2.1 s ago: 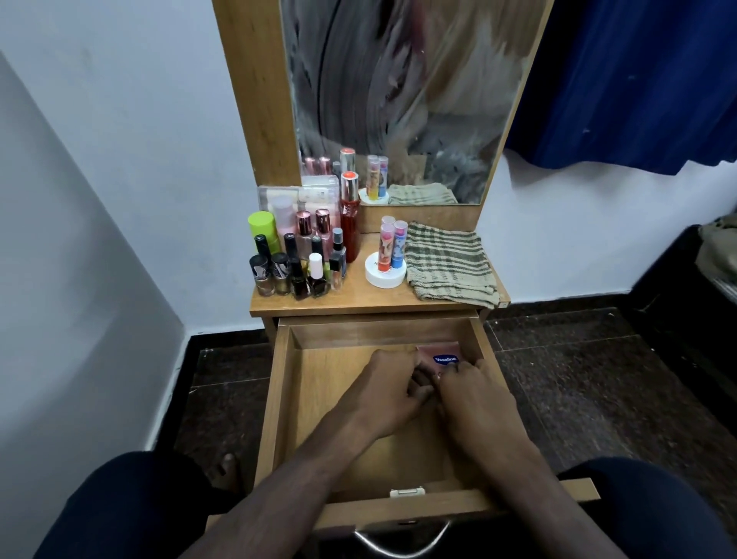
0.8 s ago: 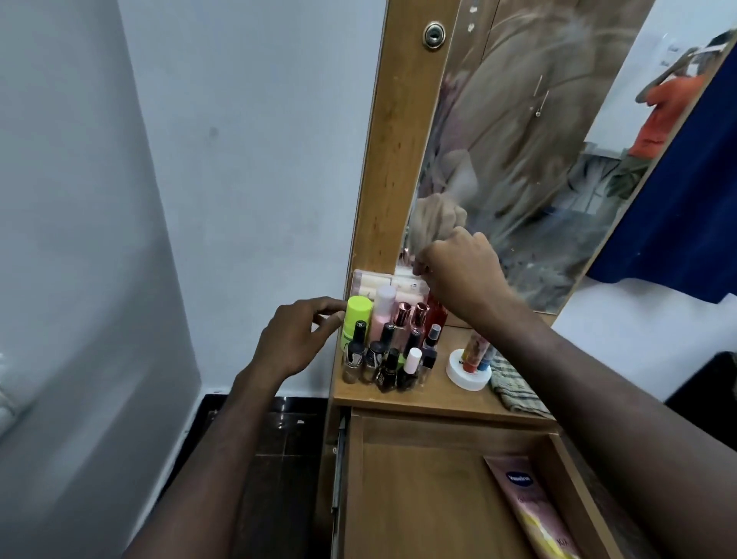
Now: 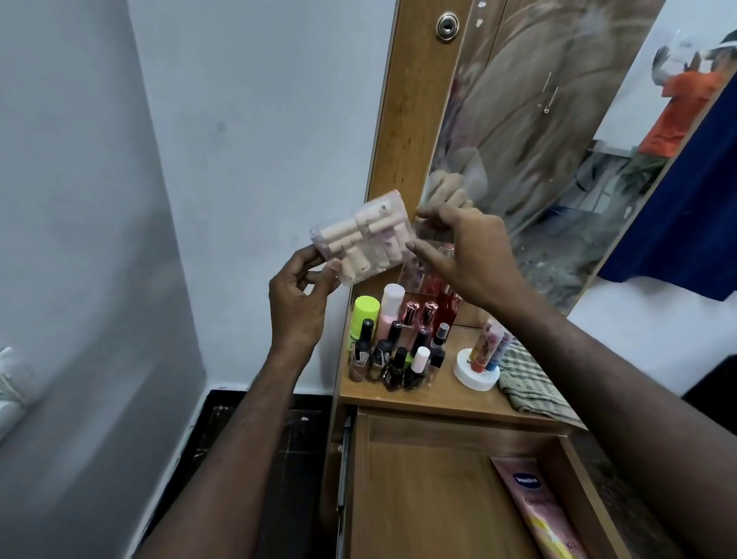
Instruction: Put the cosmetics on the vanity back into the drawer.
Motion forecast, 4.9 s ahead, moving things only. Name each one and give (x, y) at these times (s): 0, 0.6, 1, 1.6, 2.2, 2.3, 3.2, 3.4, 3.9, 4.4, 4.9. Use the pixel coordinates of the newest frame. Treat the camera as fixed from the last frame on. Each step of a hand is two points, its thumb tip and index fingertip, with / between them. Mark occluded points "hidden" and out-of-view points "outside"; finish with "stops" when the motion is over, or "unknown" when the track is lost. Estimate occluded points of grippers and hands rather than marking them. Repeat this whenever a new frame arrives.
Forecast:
clear plastic case of cream-coloured items: (364, 239) (429, 386) (417, 489) (406, 478) (415, 506) stops
red perfume bottle with silver cap: (449, 303) (449, 303) (449, 303) (449, 303) (449, 303) (441, 314) (493, 405) (456, 468) (415, 463) stops
left hand: (334, 263)/(330, 250) (285, 305)/(312, 297) (294, 334)/(316, 331) (327, 328)/(343, 324) (302, 318)/(314, 312) (300, 318)/(314, 313) (468, 453)/(435, 361) (463, 507)/(451, 402) (418, 485)/(423, 434) (431, 499)/(420, 446) (437, 497)/(430, 445)
right hand: (410, 241)/(420, 210) (486, 421)/(476, 421) (460, 507)/(459, 518) (442, 508)/(447, 500) (427, 296)/(466, 292) (426, 297)/(461, 296) (512, 383)/(549, 362) (477, 456)/(504, 447) (439, 481)/(444, 475) (454, 474)/(459, 462) (449, 472)/(467, 454)

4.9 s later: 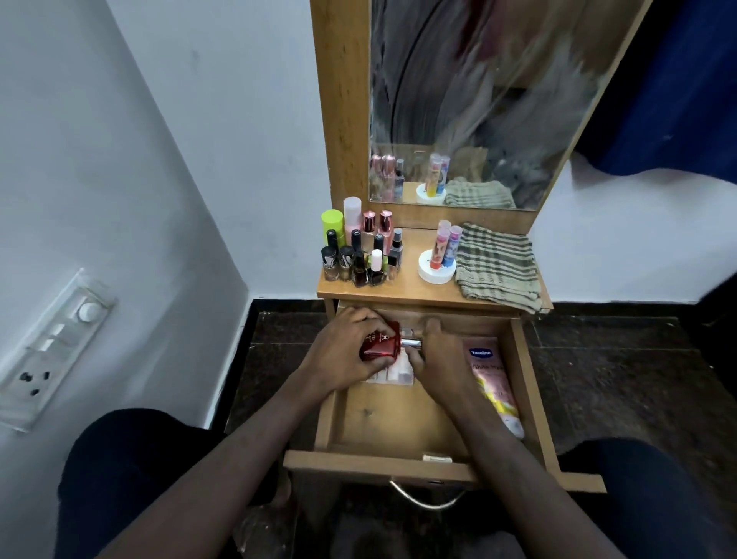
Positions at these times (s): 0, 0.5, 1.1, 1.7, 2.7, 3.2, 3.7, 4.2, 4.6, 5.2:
lime green cosmetic stick: (333, 226) (333, 226) (333, 226) (319, 229) (411, 342) (410, 348) (409, 345) (408, 344) (410, 346) (456, 355)
pink bottle with pale cap: (352, 218) (352, 218) (352, 218) (347, 215) (457, 348) (433, 363) (440, 362) (440, 348) (427, 361) (427, 365)
left hand: (394, 361)/(392, 327) (394, 344)/(396, 322) (296, 223)/(302, 200) (322, 233)/(314, 210) (416, 333)/(419, 311) (417, 336)/(417, 317) (415, 333)/(416, 315) (413, 332)/(414, 311) (413, 334)/(414, 314) (431, 360)/(439, 335)
right hand: (408, 346)/(423, 333) (420, 341)/(422, 336) (355, 222)/(358, 197) (342, 203)/(351, 193) (451, 316)/(470, 323) (426, 338)/(438, 344) (430, 339)/(448, 334) (444, 352)/(445, 341) (438, 356)/(443, 344) (445, 357)/(472, 342)

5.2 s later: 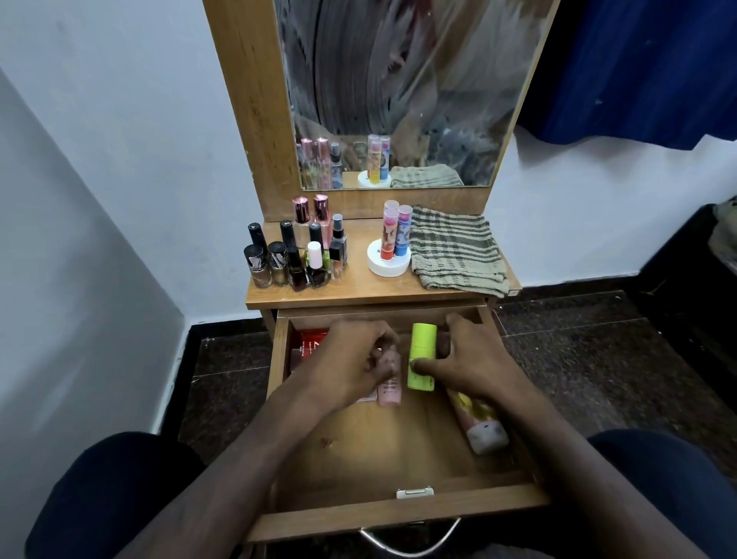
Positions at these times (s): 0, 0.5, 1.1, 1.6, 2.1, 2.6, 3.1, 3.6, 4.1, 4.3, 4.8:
slim clear perfume bottle with rose cap: (302, 219) (302, 219) (302, 219) (302, 219) (300, 213) (297, 188) (301, 175) (391, 391) (373, 382) (370, 384) (400, 421)
slim pink perfume bottle with rose cap: (322, 217) (322, 217) (322, 217) (322, 217) (319, 213) (320, 192) (351, 139) (437, 363) (414, 430) (408, 444) (441, 441)
left hand: (394, 366)/(400, 334) (397, 396)/(393, 351) (346, 305)/(347, 296) (290, 184)/(284, 168) (311, 221)/(304, 209) (309, 190)/(295, 168) (324, 172)/(285, 95) (399, 374)/(392, 340) (382, 369)/(372, 331) (379, 368)/(370, 331) (412, 403)/(404, 363)
right hand: (410, 361)/(439, 338) (398, 354)/(419, 334) (384, 326)/(383, 316) (310, 190)/(324, 180) (321, 222)/(321, 210) (315, 204)/(316, 176) (349, 140)/(387, 34) (434, 350)/(443, 319) (389, 417)/(402, 375) (386, 428)/(395, 388) (410, 426)/(422, 384)

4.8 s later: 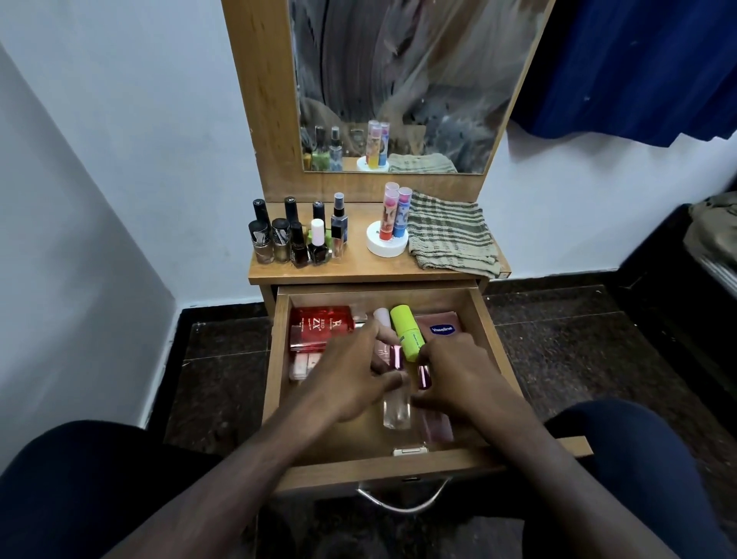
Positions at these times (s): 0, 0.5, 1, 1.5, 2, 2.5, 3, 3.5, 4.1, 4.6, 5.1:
slim clear perfume bottle with rose cap: (396, 390) (404, 410) (408, 408) (398, 411) stops
slim pink perfume bottle with rose cap: (433, 409) (435, 410) (434, 407) (417, 411) stops
beige nail polish with tall black cap: (261, 214) (261, 214) (261, 214) (261, 214) (261, 214) (258, 226) (235, 192) (306, 359) (288, 445) (282, 444) (282, 444)
yellow nail polish with tall black cap: (291, 211) (291, 211) (291, 211) (291, 211) (291, 211) (288, 221) (270, 169) (348, 358) (321, 439) (315, 441) (315, 441)
left hand: (407, 374)/(400, 338) (406, 397)/(402, 362) (403, 414)/(409, 369) (385, 327)/(385, 307) (218, 198)/(216, 179) (251, 207)/(257, 193) (219, 165)/(223, 155) (309, 325)/(316, 313) (294, 435)/(305, 421) (300, 342)/(290, 345) (262, 246)/(229, 190)
right hand: (404, 398)/(415, 360) (422, 392)/(422, 359) (432, 385)/(424, 359) (396, 333)/(398, 310) (295, 209)/(291, 187) (282, 204)/(285, 201) (272, 139)/(275, 141) (354, 332)/(353, 335) (321, 434)/(323, 424) (336, 402)/(328, 412) (256, 233)/(258, 194)

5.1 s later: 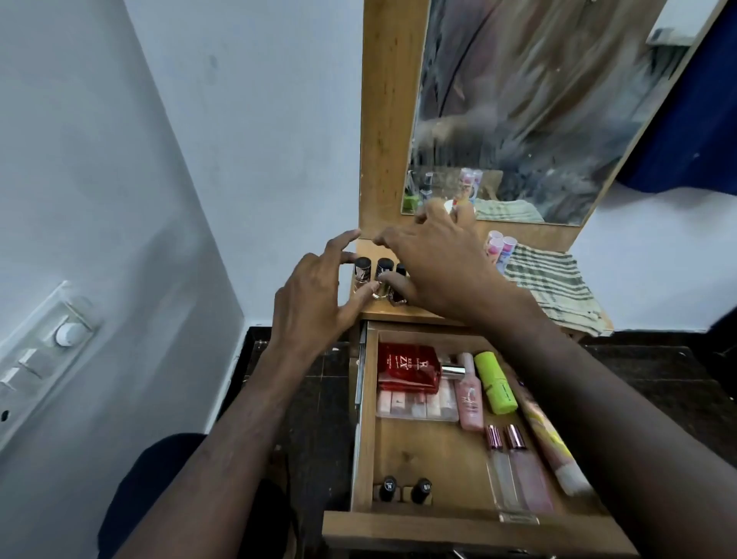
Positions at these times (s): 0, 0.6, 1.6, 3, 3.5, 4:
glitter nail polish with wide black cap: (362, 275) (389, 326) (390, 469) stops
gold glitter nail polish with wide black cap: (383, 277) (422, 316) (412, 473) stops
dark nail polish with slim black cap: (398, 288) (398, 288) (398, 288) (390, 444) stops
dark nail polish with white cap: (425, 284) (425, 284) (425, 284) (414, 441) (410, 453) (410, 453)
left hand: (376, 284)/(354, 231) (396, 333)/(388, 300) (410, 409)/(408, 399) (398, 437)/(405, 421) (404, 328)/(411, 312) (428, 260)/(423, 236)
right hand: (378, 274)/(381, 237) (422, 318)/(421, 296) (429, 409)/(424, 401) (404, 438)/(409, 426) (451, 361)/(445, 341) (440, 251)/(438, 237)

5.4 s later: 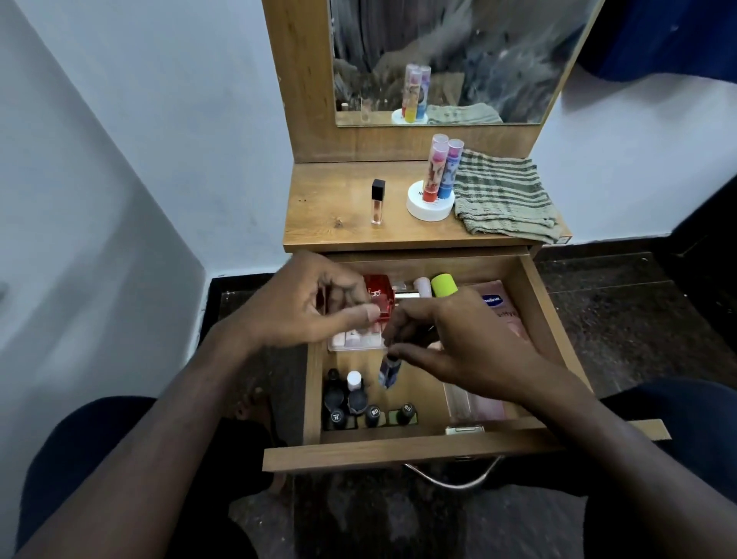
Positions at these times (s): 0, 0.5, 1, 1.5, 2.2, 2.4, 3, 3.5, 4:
small dark spray bottle: (390, 368) (378, 391) stops
small lip gloss with square black cap: (378, 202) (378, 202) (381, 204) (380, 338) (372, 382) stops
red lip balm tube with pink cap: (434, 172) (434, 172) (442, 173) (449, 247) (364, 320) (338, 342) (340, 350) stops
yellow lip balm tube with pink cap: (440, 139) (440, 139) (440, 139) (440, 139) (440, 139) (440, 139) (440, 139) (448, 139) (414, 216)
blue lip balm tube with purple cap: (449, 169) (449, 169) (449, 169) (449, 169) (449, 169) (449, 169) (449, 169) (459, 170) (442, 245)
left hand: (380, 313)/(369, 322) (362, 211)/(356, 204) (381, 204)/(372, 180) (396, 348)/(396, 329) (353, 275)/(338, 296) (320, 220)/(325, 249) (389, 194)/(389, 177) (432, 162)/(428, 138) (398, 238)/(391, 210)
right hand: (394, 350)/(391, 338) (396, 329)/(392, 313) (447, 199)/(459, 139) (452, 251)/(469, 235) (364, 323)/(372, 309) (333, 355)/(332, 340) (453, 200)/(458, 177) (462, 180)/(472, 150) (446, 249)/(460, 219)

